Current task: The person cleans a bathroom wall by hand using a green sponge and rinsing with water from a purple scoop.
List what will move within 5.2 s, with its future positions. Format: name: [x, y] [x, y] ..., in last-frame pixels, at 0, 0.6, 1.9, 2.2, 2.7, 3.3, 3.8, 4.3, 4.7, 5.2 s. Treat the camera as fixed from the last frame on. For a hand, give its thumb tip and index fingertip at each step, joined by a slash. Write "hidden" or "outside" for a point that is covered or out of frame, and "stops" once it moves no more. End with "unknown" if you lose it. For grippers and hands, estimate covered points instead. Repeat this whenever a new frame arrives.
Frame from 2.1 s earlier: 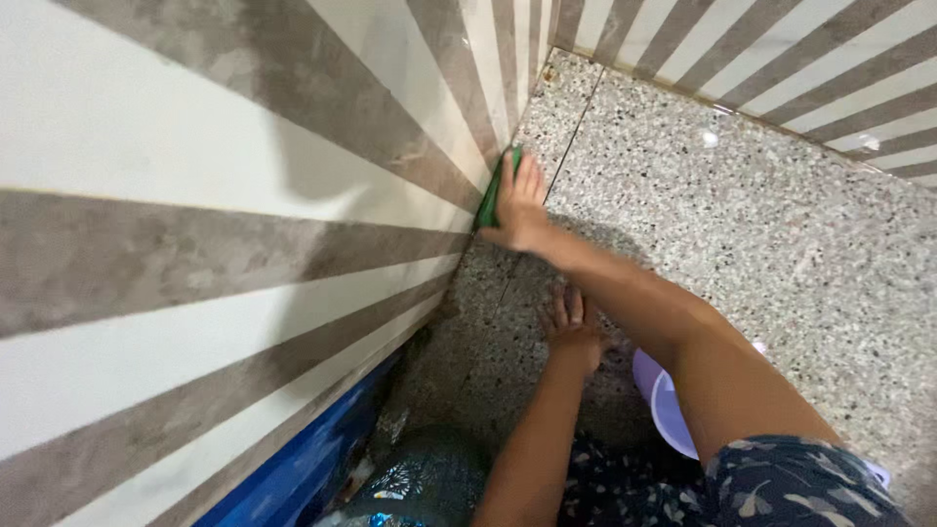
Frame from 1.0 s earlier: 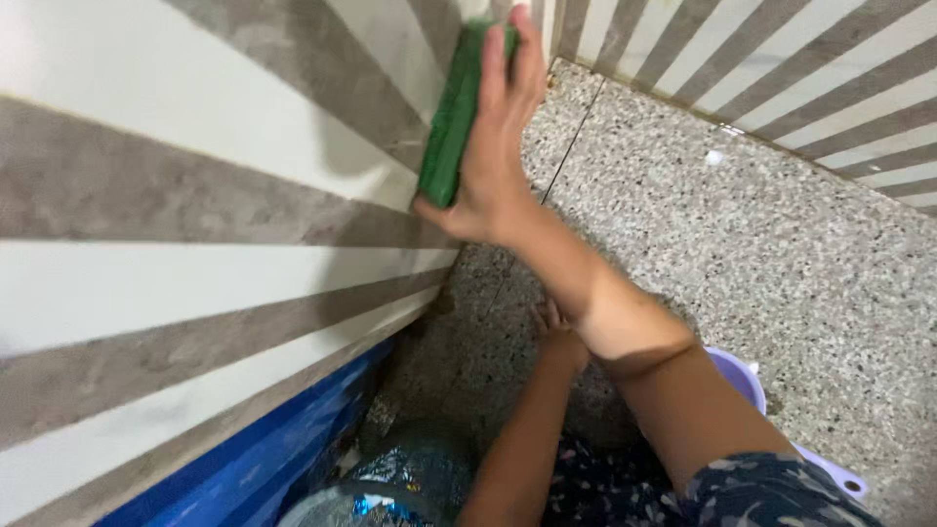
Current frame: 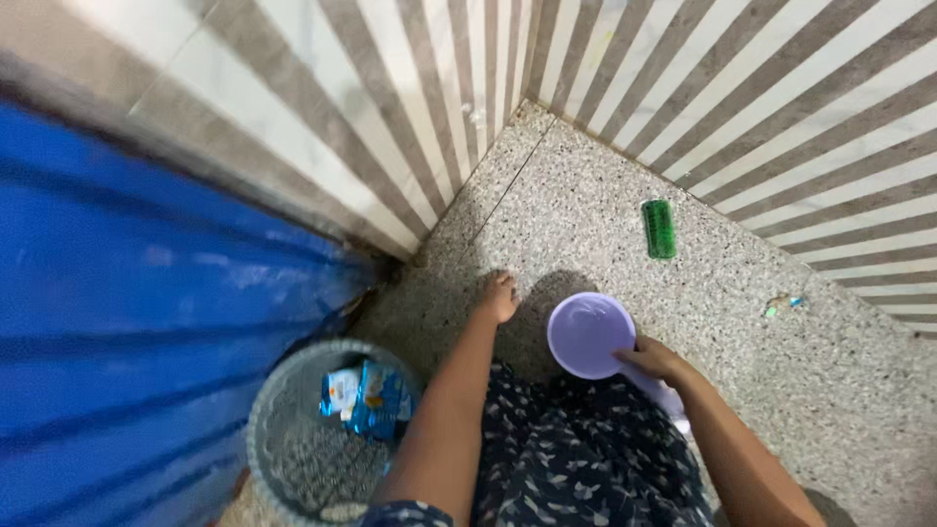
green scrub brush: [659, 230] [659, 230] [659, 230] [659, 230] [659, 230] [653, 211] [627, 113] [629, 105] [639, 123] [605, 93]
purple plastic scoop: [591, 335] [587, 311] [578, 268] [611, 326] [602, 311] stops
left hand: [520, 299]/[513, 280] [516, 226]/[513, 209] [521, 192]/[516, 190] [528, 240]/[523, 238] [544, 253]/[537, 226] [555, 235]/[545, 211] [566, 231]/[553, 202] stops
right hand: [609, 350]/[614, 345] [586, 303]/[586, 312] [603, 327]/[594, 310] [619, 364]/[619, 373] [660, 292]/[664, 290] [640, 244]/[670, 211] [620, 144]/[620, 118] [626, 137]/[618, 108] [635, 154]/[634, 130] [594, 126]/[602, 93]

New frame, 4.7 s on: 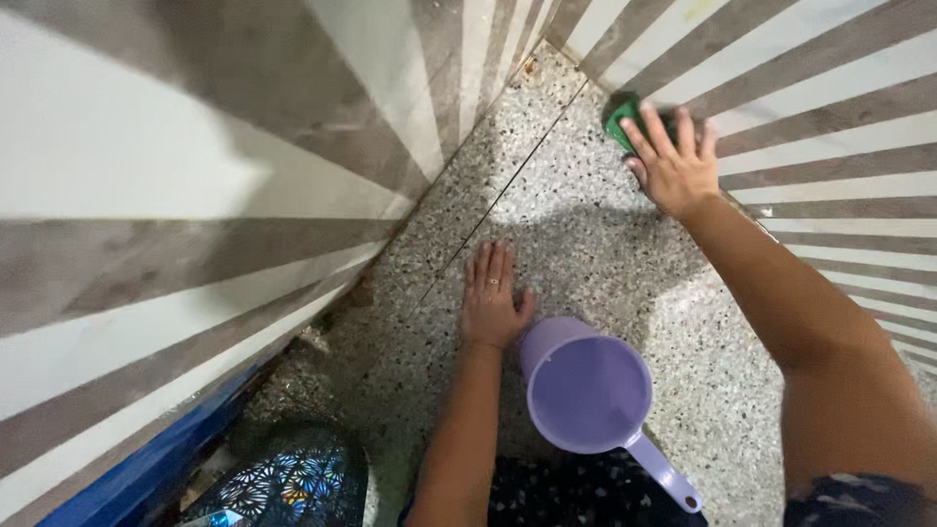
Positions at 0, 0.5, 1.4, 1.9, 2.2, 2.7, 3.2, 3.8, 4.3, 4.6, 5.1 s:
green scrub brush: [630, 127] [570, 78] [600, 110] [591, 114] [561, 75] [522, 90] [522, 67] [524, 98] [501, 145] [503, 146] [574, 103]
right hand: [624, 160]/[621, 119] [558, 119]/[568, 60] [571, 162]/[599, 84] [577, 148]/[580, 104] [546, 93]/[574, 53] [505, 89]/[549, 75] [506, 72]/[553, 50] [543, 135]/[514, 79] [513, 125]/[521, 76] [506, 146]/[509, 108] [539, 136]/[559, 113]

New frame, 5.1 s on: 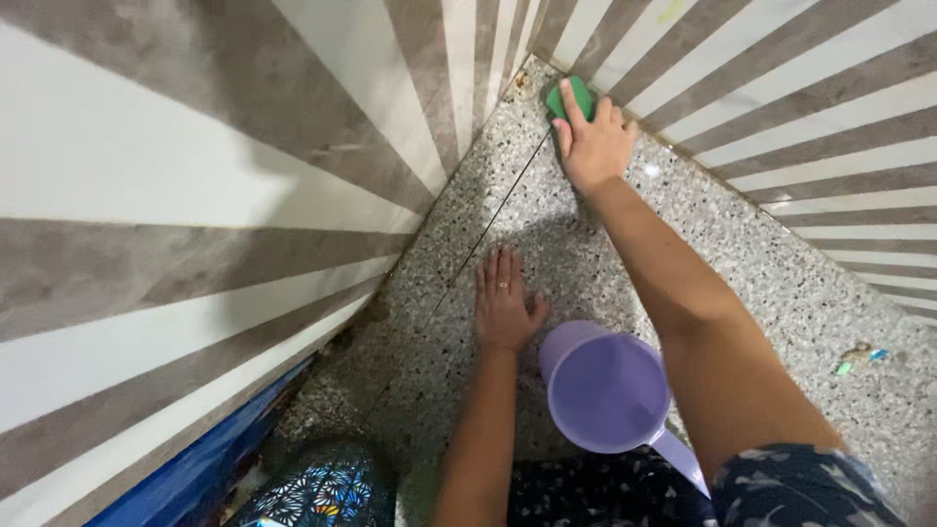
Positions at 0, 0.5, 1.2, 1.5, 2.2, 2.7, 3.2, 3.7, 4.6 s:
green scrub brush: [572, 101] [537, 229] [581, 108] [627, 130] [547, 225] [488, 218] [496, 277] [767, 245] [776, 193]
left hand: [538, 292]/[513, 249] [533, 288]/[508, 248] [526, 289]/[499, 248] [523, 290]/[495, 249] [513, 296]/[489, 260] [489, 354]/[473, 330] [488, 363]/[478, 346] [610, 293]/[608, 252] [615, 253]/[617, 219]
right hand: [540, 138]/[558, 112] [550, 225]/[553, 216] [567, 138]/[575, 86] [594, 177]/[611, 111] [536, 235]/[565, 244] [484, 267]/[469, 218] [511, 313]/[471, 288] [728, 259]/[757, 231] [767, 226]/[748, 188]

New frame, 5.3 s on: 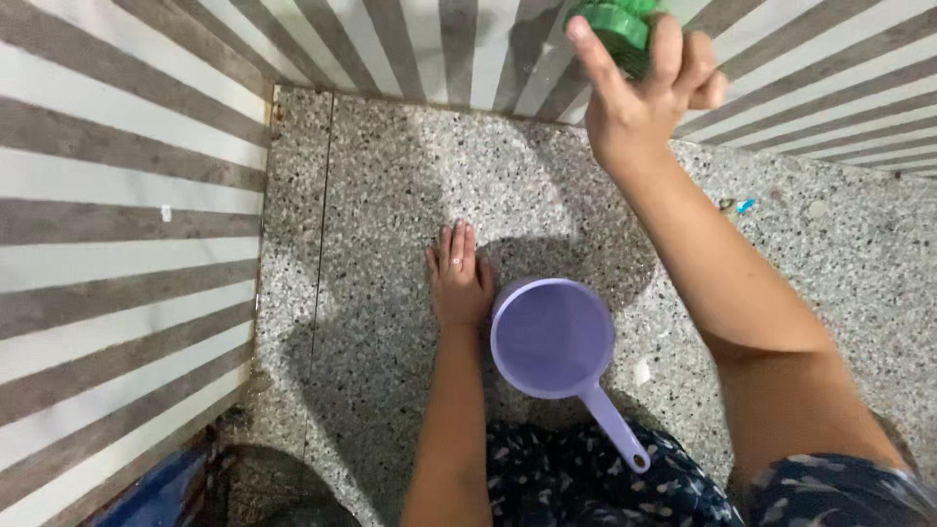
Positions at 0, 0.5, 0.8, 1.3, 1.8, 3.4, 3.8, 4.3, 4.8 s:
green scrub brush: [618, 29] [546, 97] [578, 31] [555, 2] [627, 6] hidden [867, 46] [571, 167] [611, 186]
left hand: [482, 264]/[467, 230] [473, 260]/[458, 228] [470, 261]/[455, 230] [472, 261]/[456, 228] [469, 258]/[454, 228] [472, 258]/[459, 227] [474, 257]/[459, 226] [493, 271]/[478, 242] [499, 269]/[491, 238]
right hand: [616, 73]/[550, 61] [545, 125]/[488, 115] [556, 81]/[514, 61] [529, 102]/[488, 77] [581, 49]/[552, 42] [856, 32]/[898, 34] [817, 84]/[817, 46] [582, 190]/[585, 176] [619, 209]/[630, 168]

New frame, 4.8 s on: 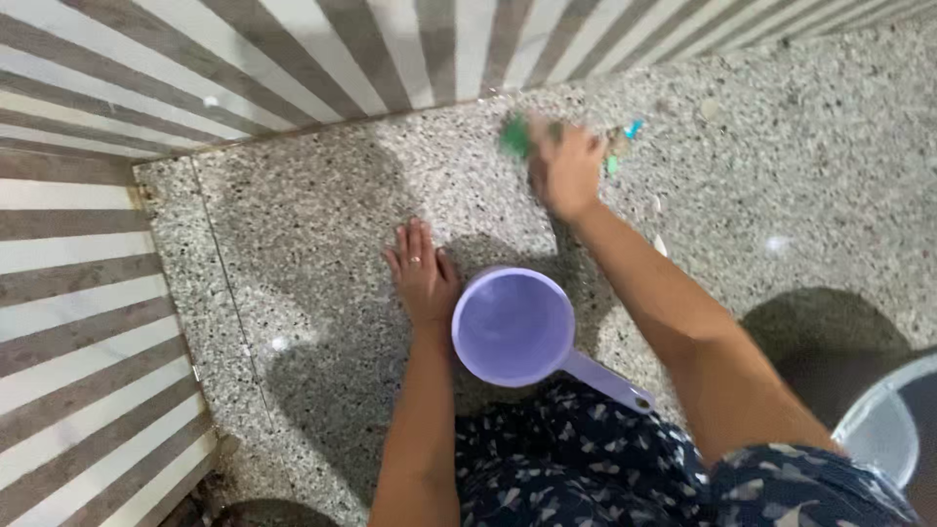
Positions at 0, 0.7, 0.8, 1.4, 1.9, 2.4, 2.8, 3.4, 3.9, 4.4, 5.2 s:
green scrub brush: [521, 138] [773, 72] [742, 82] [657, 95] [701, 91] [592, 172] [585, 151] [728, 96] [660, 120] [739, 60] [790, 29]
small crumpled wrapper scrap: [625, 138] [625, 138] [625, 138] [625, 138] [590, 141] [564, 144] [793, 50] stops
left hand: [439, 251]/[422, 223] [444, 249]/[426, 222] [444, 248]/[427, 221] [448, 243]/[430, 219] [447, 243]/[431, 218] [447, 241]/[430, 215] [448, 241]/[432, 217] [496, 227]/[489, 201] [517, 219]/[507, 190] stops
right hand: [537, 159]/[532, 115] [751, 89]/[798, 57] [731, 98]/[775, 58] [658, 113]/[685, 77] [694, 118]/[718, 74] [615, 195]/[606, 162] [600, 174]/[600, 138] [714, 108]/[740, 70] [652, 141]/[675, 99] [733, 68]/[758, 48] [780, 46]/[805, 1]

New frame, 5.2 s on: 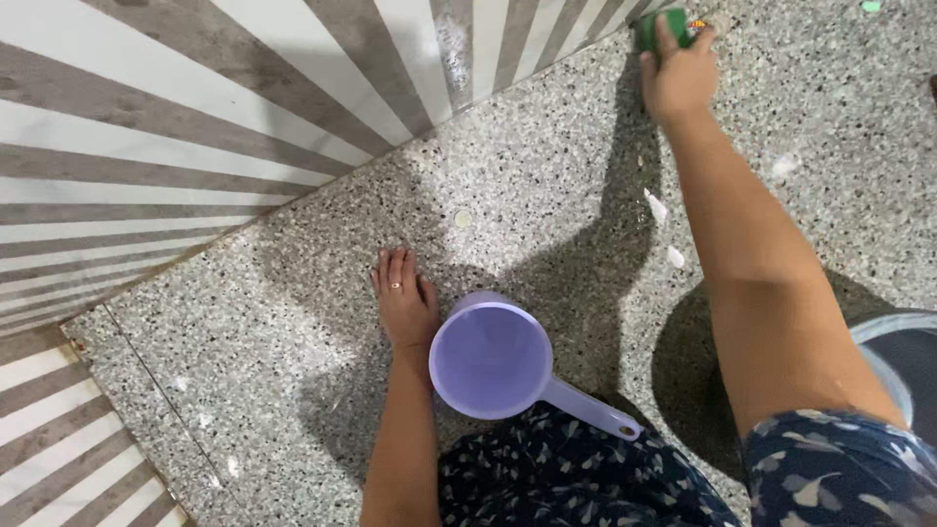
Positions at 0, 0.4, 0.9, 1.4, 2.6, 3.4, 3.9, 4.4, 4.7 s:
green scrub brush: [663, 32] [631, 61] [483, 129] [522, 169] [609, 191] stops
purple plastic scoop: [490, 357] [490, 357] [490, 357] [490, 357] [454, 365] [508, 438] [526, 385] [547, 363] [509, 379]
left hand: [420, 276]/[409, 251] [419, 277]/[408, 253] [418, 277]/[406, 251] [417, 277]/[404, 251] [437, 342]/[417, 309] [417, 404]/[416, 396] outside [329, 525]/[333, 497] [339, 416]/[343, 394]
right hand: [648, 56]/[659, 11] [617, 80]/[630, 41] [495, 158]/[488, 129] [540, 177]/[540, 149] [505, 424]/[527, 398] [542, 499]/[550, 458] [566, 426]/[568, 418] [577, 408]/[579, 400] [561, 414]/[557, 399]

